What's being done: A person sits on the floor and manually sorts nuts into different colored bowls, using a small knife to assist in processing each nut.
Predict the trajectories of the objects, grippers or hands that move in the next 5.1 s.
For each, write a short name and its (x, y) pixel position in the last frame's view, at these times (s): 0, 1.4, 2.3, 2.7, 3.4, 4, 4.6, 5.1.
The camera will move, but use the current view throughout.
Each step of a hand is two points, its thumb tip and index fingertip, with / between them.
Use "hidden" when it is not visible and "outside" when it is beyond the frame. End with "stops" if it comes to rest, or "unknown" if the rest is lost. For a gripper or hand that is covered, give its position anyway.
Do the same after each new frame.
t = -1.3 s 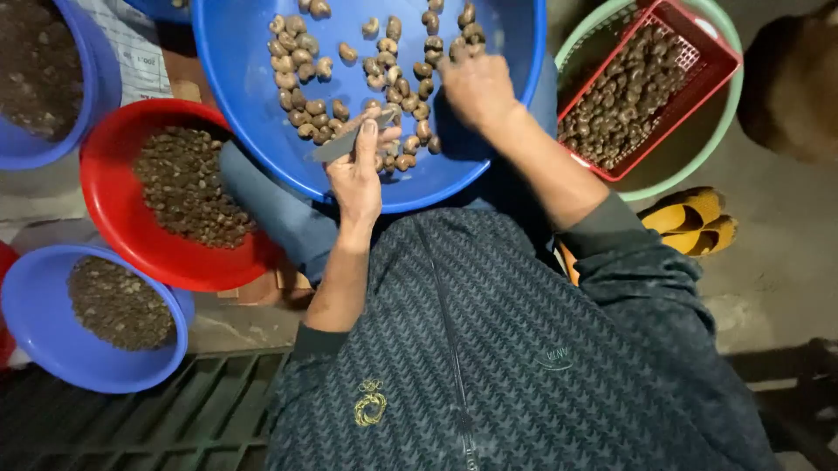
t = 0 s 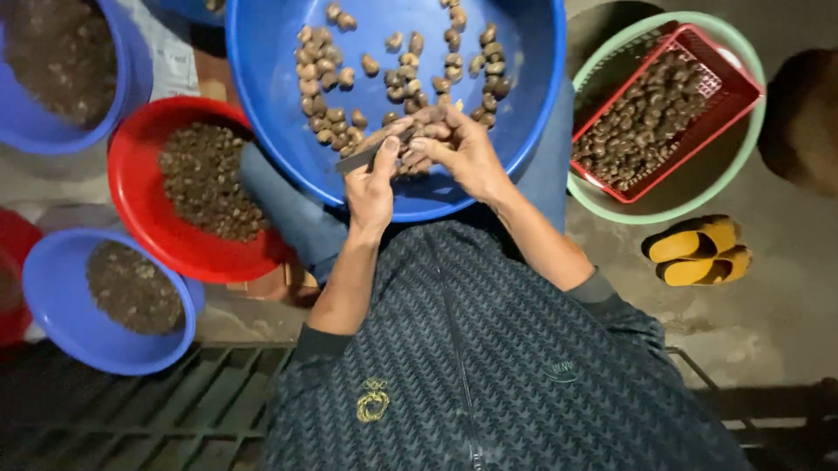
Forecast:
brown cashew nut: hidden hidden hidden hidden (448, 116) (418, 133) stops
right hand: (419, 144)/(420, 119) (408, 149)/(426, 139) (745, 94)/(711, 83) (497, 89)/(503, 80) (451, 124)/(453, 111) (418, 145)/(424, 125) (408, 149)/(427, 126) (406, 153)/(424, 111)

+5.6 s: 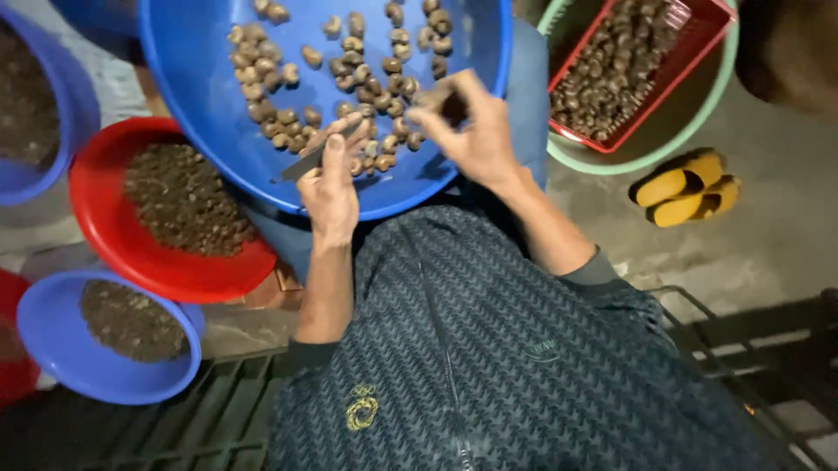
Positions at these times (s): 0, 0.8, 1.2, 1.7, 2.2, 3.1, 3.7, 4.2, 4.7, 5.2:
small knife: (318, 153) (321, 148) (328, 150) (323, 158) (329, 160) (325, 159) (328, 159) (332, 161) (332, 164) (326, 166)
brown cashew nut: hidden hidden hidden (386, 106) (371, 120) (371, 135) (369, 135) (371, 136) (371, 131) (393, 112)
left hand: (335, 142)/(345, 123) (338, 140)/(344, 124) (344, 140)/(353, 127) (338, 141)/(346, 127) (350, 146)/(354, 130) stops
right hand: (411, 116)/(432, 99) (440, 45)/(441, 3) (428, 39)/(428, 35) (380, 121)/(387, 101) (375, 132)/(373, 113) (369, 153)/(365, 123) (366, 152)/(369, 123) (364, 156)/(374, 124) (365, 150)/(374, 113) (391, 124)/(400, 117)

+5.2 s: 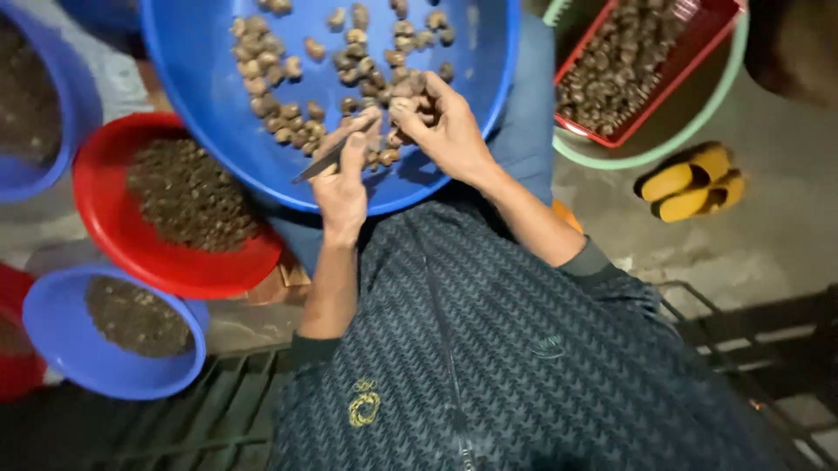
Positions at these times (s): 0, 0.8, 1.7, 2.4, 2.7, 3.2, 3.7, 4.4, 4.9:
right hand: (397, 114)/(406, 107) outside outside (376, 121)/(361, 102) (371, 136)/(360, 104) (372, 146)/(367, 113) (366, 147)/(366, 110) (379, 131)/(370, 121) (640, 57)/(665, 20)

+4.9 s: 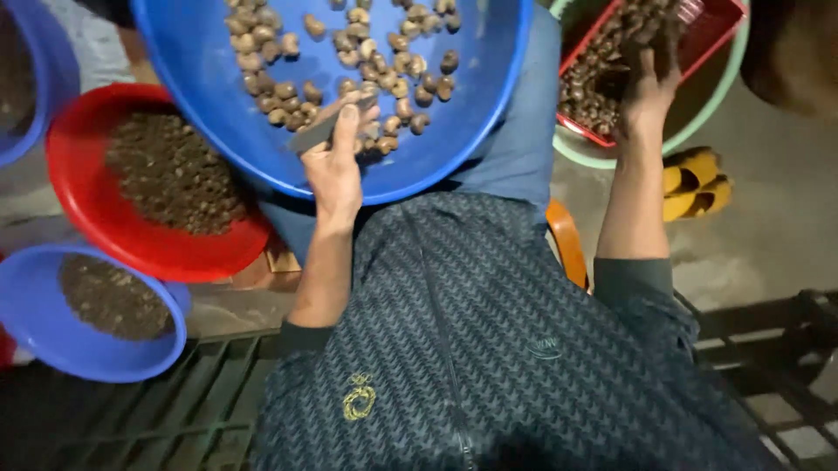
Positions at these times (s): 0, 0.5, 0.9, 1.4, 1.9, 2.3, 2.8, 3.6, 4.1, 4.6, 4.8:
right hand: (644, 53)/(671, 17) (536, 29)/outside (426, 72)/(433, 76) (389, 118)/(385, 87) (386, 123)/(385, 83) (384, 127)/(382, 96) (373, 131)/(379, 98) (387, 118)/(391, 118) (725, 49)/(737, 34) (412, 108)/(420, 107) (402, 117)/(408, 125)

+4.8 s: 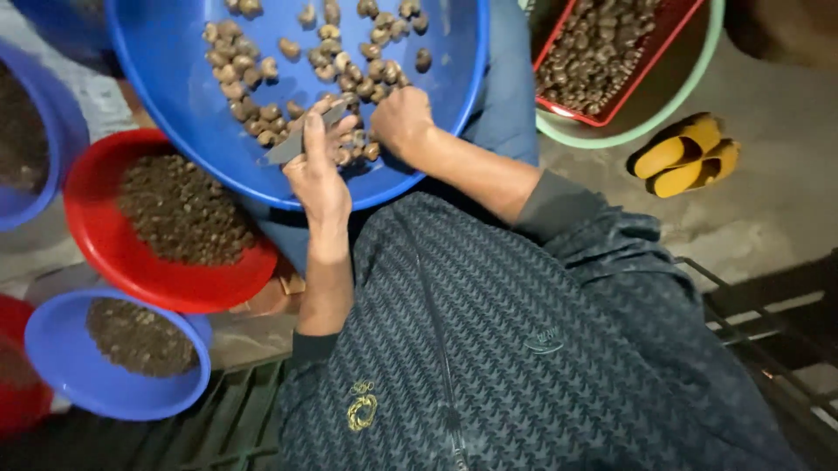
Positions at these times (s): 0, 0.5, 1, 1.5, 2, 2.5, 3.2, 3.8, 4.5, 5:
small knife: (304, 137) (296, 144) (313, 153) (309, 157) (313, 159) (312, 160) (317, 156) (317, 149) (313, 155) (292, 133)
brown cashew nut: hidden (353, 110) (358, 113) (353, 127) (354, 111) (354, 115) (356, 118) (441, 62) hidden hidden
left hand: (312, 121)/(325, 102) (300, 128)/(310, 108) (332, 134)/(337, 116) (328, 135)/(332, 121) (334, 139)/(337, 123) (328, 140)/(337, 123) (332, 136)/(335, 121) (332, 131)/(339, 111) (324, 141)/(334, 125) (292, 108)/(298, 85)
right hand: (389, 120)/(397, 126) (360, 119)/(347, 102) (359, 125)/(346, 87) (358, 142)/(353, 110) (353, 130)/(353, 90) (356, 132)/(356, 89) (362, 139)/(358, 91) (443, 75)/(444, 35) (610, 11)/outside (497, 60)/(495, 33)

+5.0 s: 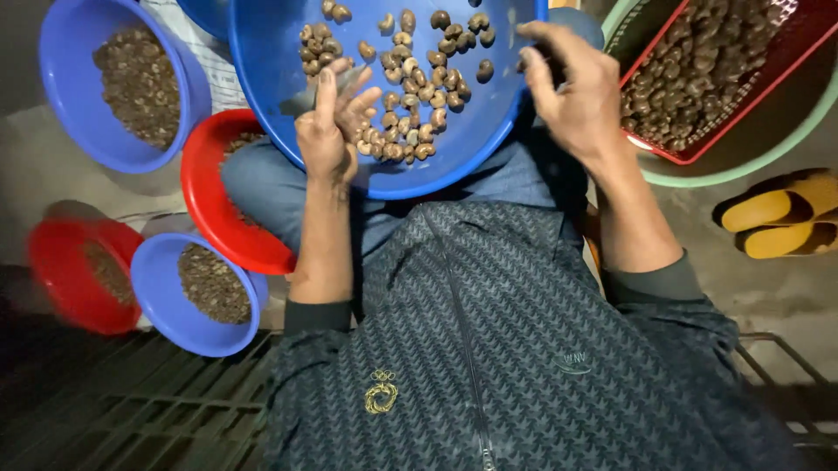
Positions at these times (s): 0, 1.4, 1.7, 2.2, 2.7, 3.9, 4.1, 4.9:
small knife: (327, 105) (314, 91) (318, 99) (319, 100) (320, 103) (256, 77) (254, 76) (262, 77)
left hand: (329, 81)/(341, 62) (334, 71)/(346, 60) (341, 83)/(349, 70) (340, 87)/(351, 75) (339, 91)/(350, 80) (274, 65)/(286, 55) (269, 64)/(292, 63) (278, 67)/(285, 51)
right hand: (525, 54)/(524, 25) (372, 82)/(373, 59) (378, 84)/(376, 61) (366, 92)/(375, 60) (363, 91)/(375, 69) (440, 41)/(429, 18) (347, 125)/(336, 108) (337, 79)/(340, 62)

